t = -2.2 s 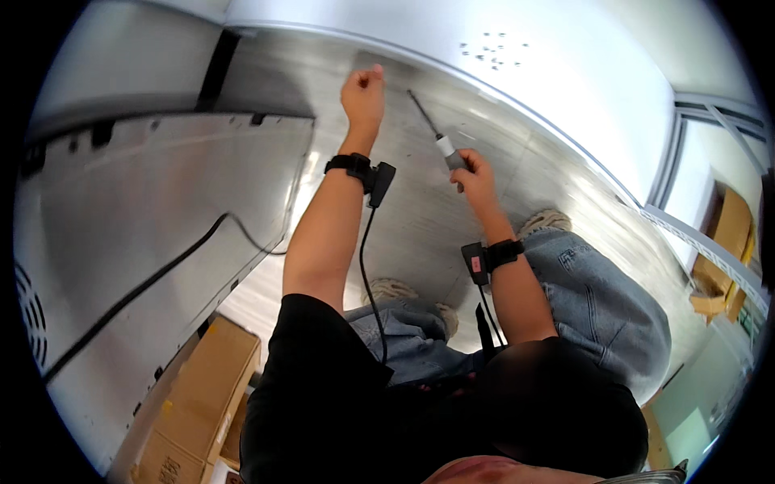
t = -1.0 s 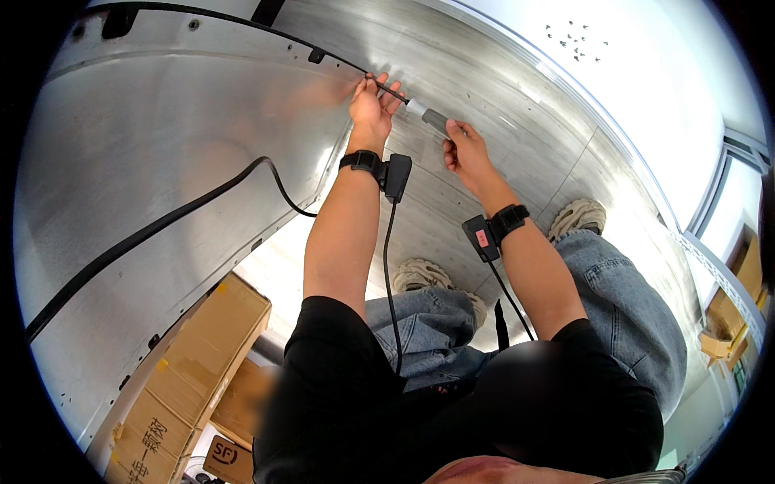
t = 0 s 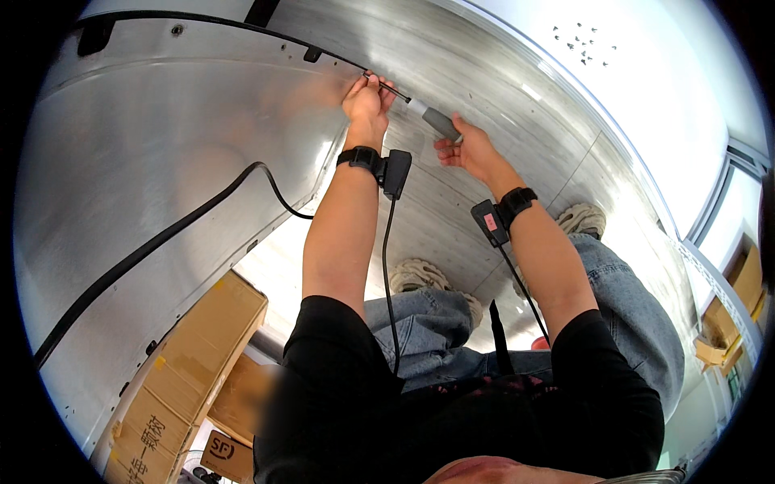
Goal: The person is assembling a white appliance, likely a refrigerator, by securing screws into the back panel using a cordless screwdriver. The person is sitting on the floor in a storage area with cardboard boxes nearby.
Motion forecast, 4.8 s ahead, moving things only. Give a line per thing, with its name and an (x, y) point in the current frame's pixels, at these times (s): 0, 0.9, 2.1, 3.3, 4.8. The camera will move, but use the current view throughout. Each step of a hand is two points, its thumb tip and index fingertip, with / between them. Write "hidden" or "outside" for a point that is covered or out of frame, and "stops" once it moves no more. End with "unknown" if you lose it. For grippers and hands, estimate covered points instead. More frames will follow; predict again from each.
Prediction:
gray and white screwdriver: (419, 108) (421, 107) (418, 115) (474, 121) (519, 123)
left hand: (376, 77)/(374, 73) (378, 78)/(374, 76) (381, 79)/(375, 75) (411, 46)/(413, 46) (497, 42)/(494, 36)
right hand: (447, 120)/(441, 126) (441, 122)/(446, 116) (443, 124)/(438, 126) (495, 144)/(482, 131) (526, 155)/(521, 133)

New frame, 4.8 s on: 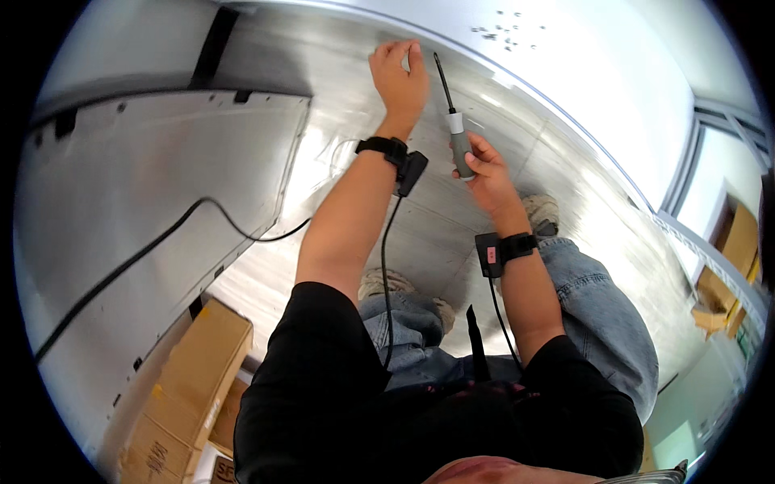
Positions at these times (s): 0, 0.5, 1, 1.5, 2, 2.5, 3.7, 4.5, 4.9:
gray and white screwdriver: (455, 123) (367, 152) (353, 157) stops
left hand: (419, 47)/(418, 42) (324, 131)/(332, 124) (310, 139)/(314, 134) stops
right hand: (466, 154)/(460, 132) (393, 160)/(389, 159) (381, 160)/(380, 167) (383, 157)/(379, 170) (382, 155)/(381, 167) (373, 174)/(377, 169) (372, 168)/(378, 160) stops

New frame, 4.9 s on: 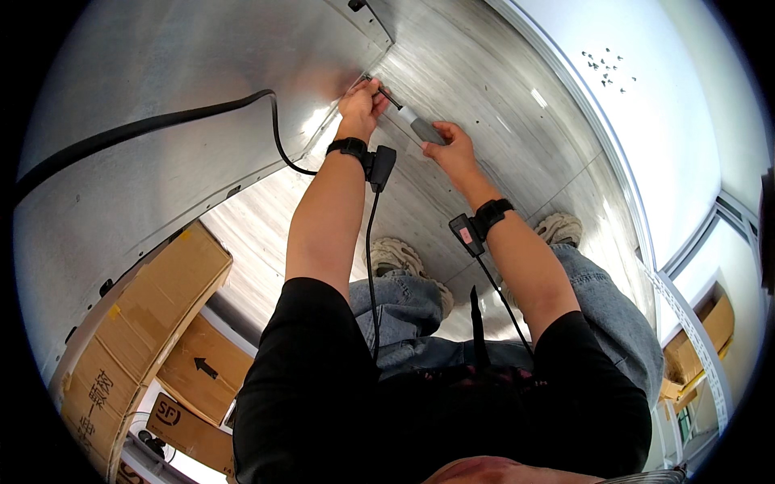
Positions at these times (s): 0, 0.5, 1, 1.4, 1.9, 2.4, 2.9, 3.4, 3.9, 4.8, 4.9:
gray and white screwdriver: (408, 115) (406, 120) (405, 125) (449, 119) (552, 129) (553, 146) (483, 128) (380, 162) (370, 161) stops
small dark screw: (367, 76) (366, 75) (368, 78) (415, 64) (552, 54) (572, 46) hidden hidden hidden hidden hidden
left hand: (373, 82)/(371, 82) (365, 81)/(372, 78) (368, 79)/(374, 79) (413, 61)/(418, 59) (550, 41)/(552, 47) (570, 44)/(570, 39) (433, 57)/(443, 60) (344, 123)/(352, 120) (331, 129)/(335, 123) (331, 127)/(336, 126) (336, 126)/(341, 129)
right hand: (426, 139)/(432, 125) (420, 146)/(425, 132) (418, 142)/(419, 136) (462, 133)/(456, 131) (562, 151)/(549, 139) (562, 166)/(551, 157) (494, 144)/(486, 141) (399, 179)/(398, 176) (391, 176)/(387, 180) (390, 169)/(382, 179) (386, 167)/(389, 167)

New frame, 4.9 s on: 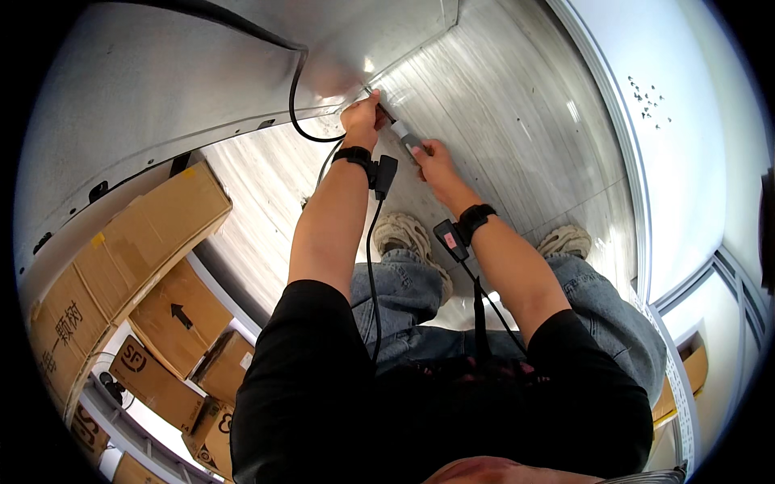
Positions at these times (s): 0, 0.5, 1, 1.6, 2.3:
right hand: (415, 145)/(416, 146) (410, 159)/(417, 153) (415, 154)/(414, 152) (408, 156)/(413, 146) (409, 162)/(416, 144)

